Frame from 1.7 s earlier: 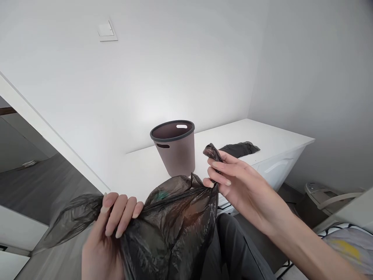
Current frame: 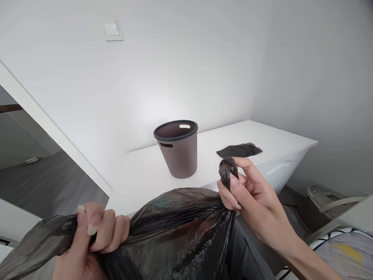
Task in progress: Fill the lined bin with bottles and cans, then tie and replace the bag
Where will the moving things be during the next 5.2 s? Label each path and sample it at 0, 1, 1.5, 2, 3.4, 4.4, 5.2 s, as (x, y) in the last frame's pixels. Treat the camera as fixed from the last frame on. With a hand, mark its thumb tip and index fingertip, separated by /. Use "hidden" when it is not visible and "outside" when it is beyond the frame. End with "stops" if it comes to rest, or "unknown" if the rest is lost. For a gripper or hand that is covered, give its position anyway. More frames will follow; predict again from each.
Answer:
filled black trash bag: (172, 240) (185, 256) (179, 255) (177, 257) (190, 248) (198, 236) (185, 234)
left hand: (91, 205)/(92, 234) (164, 206)/(164, 231) (170, 210)/(167, 190) (172, 230)/(127, 190) (169, 210)/(170, 225) (188, 184)/(193, 191) (140, 179)/(145, 183)
right hand: (229, 176)/(223, 172) (172, 193)/(177, 205) (154, 273)/(145, 206) (160, 192)/(152, 206) (200, 232)/(174, 240) (204, 196)/(189, 198) (228, 232)/(218, 227)

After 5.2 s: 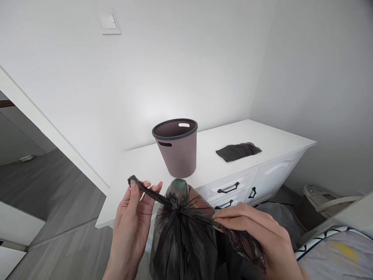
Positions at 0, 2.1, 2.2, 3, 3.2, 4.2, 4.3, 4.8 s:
filled black trash bag: (184, 237) (223, 134) stops
left hand: (137, 180)/(143, 184) (161, 164)/(160, 171) (161, 164)/(161, 171) (160, 163)/(160, 171) (160, 163)/(160, 170) (160, 163)/(161, 171) (161, 164)/(161, 172) (164, 169)/(163, 177)
right hand: (230, 235)/(219, 230) (221, 130)/(223, 128) (221, 131)/(225, 128) (221, 154)/(234, 147) (218, 158)/(228, 147) (215, 160)/(214, 155) stops

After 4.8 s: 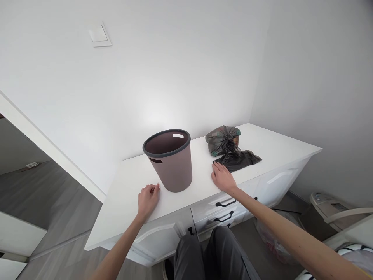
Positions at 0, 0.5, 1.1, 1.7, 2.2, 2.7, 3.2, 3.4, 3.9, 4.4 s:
empty black bin liner: (238, 161) (238, 161) (238, 161) (238, 161) (238, 161) (238, 161) (238, 161) (232, 161) (215, 191) (220, 191)
left hand: (159, 184)/(159, 192) (159, 184)/(159, 192) (159, 184)/(159, 193) (156, 185)/(157, 194) (155, 186)/(156, 196) (154, 186)/(155, 196) (155, 185)/(156, 194) (155, 185)/(155, 195) (185, 194)/(185, 197) (189, 199)/(194, 196)
right hand: (215, 172)/(213, 165) (214, 172)/(213, 165) (214, 172)/(212, 165) (213, 173)/(211, 166) (214, 173)/(211, 165) (214, 173)/(215, 165) (216, 172)/(214, 164) (218, 173)/(213, 165) (230, 177)/(221, 172) (249, 179)/(244, 165)

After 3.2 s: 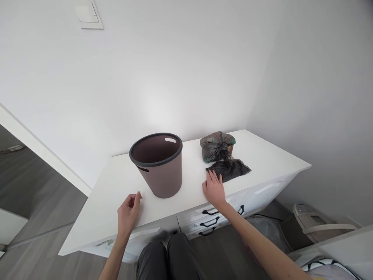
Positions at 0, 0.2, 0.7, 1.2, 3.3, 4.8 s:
empty black bin liner: (228, 170) (224, 171) (201, 211) (206, 213) (214, 227) (195, 213)
left hand: (141, 193)/(141, 202) (140, 194)/(140, 203) (169, 216)/(169, 216) (173, 221)/(179, 217) outside (178, 203)/(154, 246)
right hand: (207, 181)/(206, 172) (208, 184)/(204, 174) (219, 204)/(210, 192) (238, 211)/(234, 191) (278, 193)/(247, 163) (183, 266)/(157, 255)

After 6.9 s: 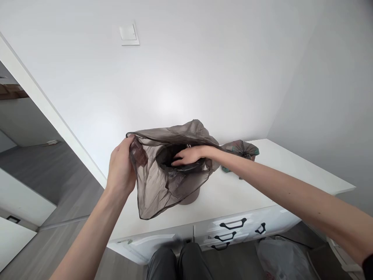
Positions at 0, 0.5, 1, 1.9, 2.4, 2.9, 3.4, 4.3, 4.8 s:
empty black bin liner: (172, 167) (172, 164) (182, 160) (181, 166) (216, 192) (285, 176) (273, 162) stops
mauve plastic waste bin: (184, 177) (184, 177) (184, 177) (182, 175) (216, 200) (285, 183) (273, 168) (273, 164) (273, 164)
left hand: (136, 137)/(131, 152) (138, 141)/(138, 147) (154, 172)/(151, 171) (143, 202)/(143, 196) (141, 202)/(137, 196) (141, 202)/(138, 194) (143, 201)/(139, 194) (146, 201)/(142, 193) unknown
right hand: (173, 164)/(172, 162) (177, 131)/(173, 136) (200, 143)/(200, 152) (196, 175)/(189, 164) (241, 220)/(239, 211) (307, 188)/(306, 180) (287, 165)/(287, 158) (239, 210)/(235, 196) (217, 199)/(220, 186)

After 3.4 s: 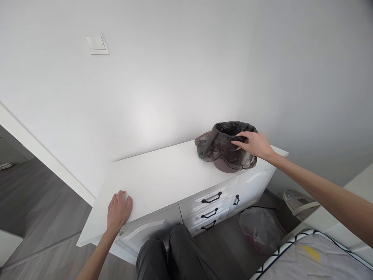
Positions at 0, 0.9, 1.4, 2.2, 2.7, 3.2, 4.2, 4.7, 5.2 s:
right hand: (233, 142)/(235, 138) (211, 185)/(209, 176) (194, 181)/(197, 172) (188, 179)/(191, 170) (187, 179)/(190, 170) (187, 180)/(189, 171) (189, 178)/(192, 169) unknown

